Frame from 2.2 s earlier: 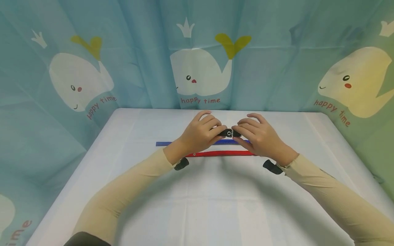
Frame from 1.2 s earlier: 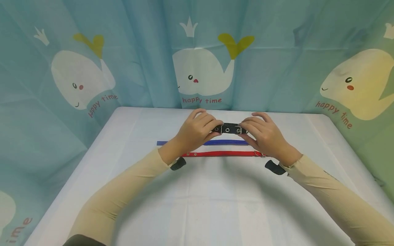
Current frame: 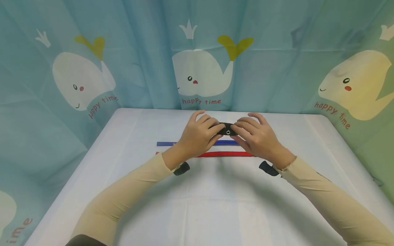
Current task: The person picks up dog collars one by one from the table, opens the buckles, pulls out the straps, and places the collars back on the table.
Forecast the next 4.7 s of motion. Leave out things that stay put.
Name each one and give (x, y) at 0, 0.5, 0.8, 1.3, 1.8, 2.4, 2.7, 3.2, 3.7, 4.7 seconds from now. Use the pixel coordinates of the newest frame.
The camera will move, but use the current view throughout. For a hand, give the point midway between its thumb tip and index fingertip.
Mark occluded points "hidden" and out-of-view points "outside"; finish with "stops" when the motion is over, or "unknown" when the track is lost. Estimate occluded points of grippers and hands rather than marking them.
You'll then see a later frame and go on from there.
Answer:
black dog collar: (227, 129) (224, 131) (225, 132) (224, 133) (222, 135) (221, 133) (222, 134) (220, 142) (221, 144) (224, 134)
right hand: (231, 131) (229, 135) (227, 134) (225, 135) (224, 136) (226, 135) (223, 135) (226, 136) (231, 135) (233, 135)

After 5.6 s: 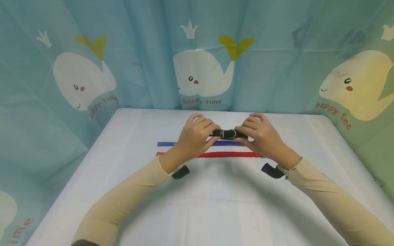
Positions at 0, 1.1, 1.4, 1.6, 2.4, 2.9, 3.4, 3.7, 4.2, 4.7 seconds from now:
right hand: (235, 135) (229, 140) (227, 140) (228, 139) (227, 137) (229, 136) (229, 132) (229, 132) (225, 131) (227, 134)

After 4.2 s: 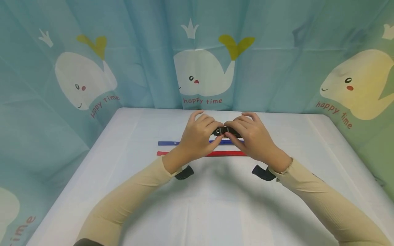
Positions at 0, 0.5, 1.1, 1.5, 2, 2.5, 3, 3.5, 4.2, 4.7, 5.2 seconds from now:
right hand: (226, 130) (227, 133) (226, 134) (225, 135) (226, 135) (227, 136) (225, 138) (226, 139) stops

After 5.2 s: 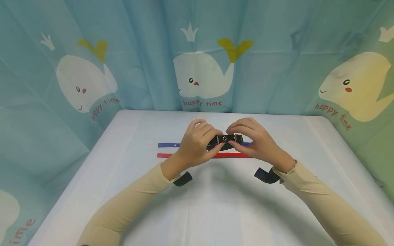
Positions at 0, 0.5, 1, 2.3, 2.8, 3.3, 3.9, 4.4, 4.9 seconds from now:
black dog collar: (225, 139) (226, 140) (226, 140) (224, 140) (212, 162) (212, 162) (204, 162) (203, 143) (211, 135)
left hand: (223, 139) (223, 140) (224, 140) (223, 139) (222, 140) (222, 141) (222, 143) (206, 145) (183, 140)
right hand: (229, 139) (227, 140) (228, 139) (228, 139) (227, 141) (228, 141) (237, 141) (256, 141) (265, 134)

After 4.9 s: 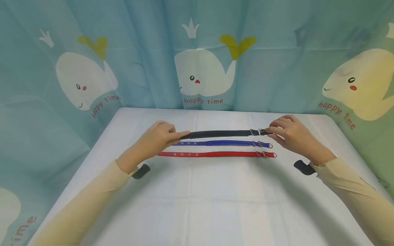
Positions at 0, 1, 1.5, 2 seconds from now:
left hand: (183, 139) (187, 133) (188, 131) (189, 128)

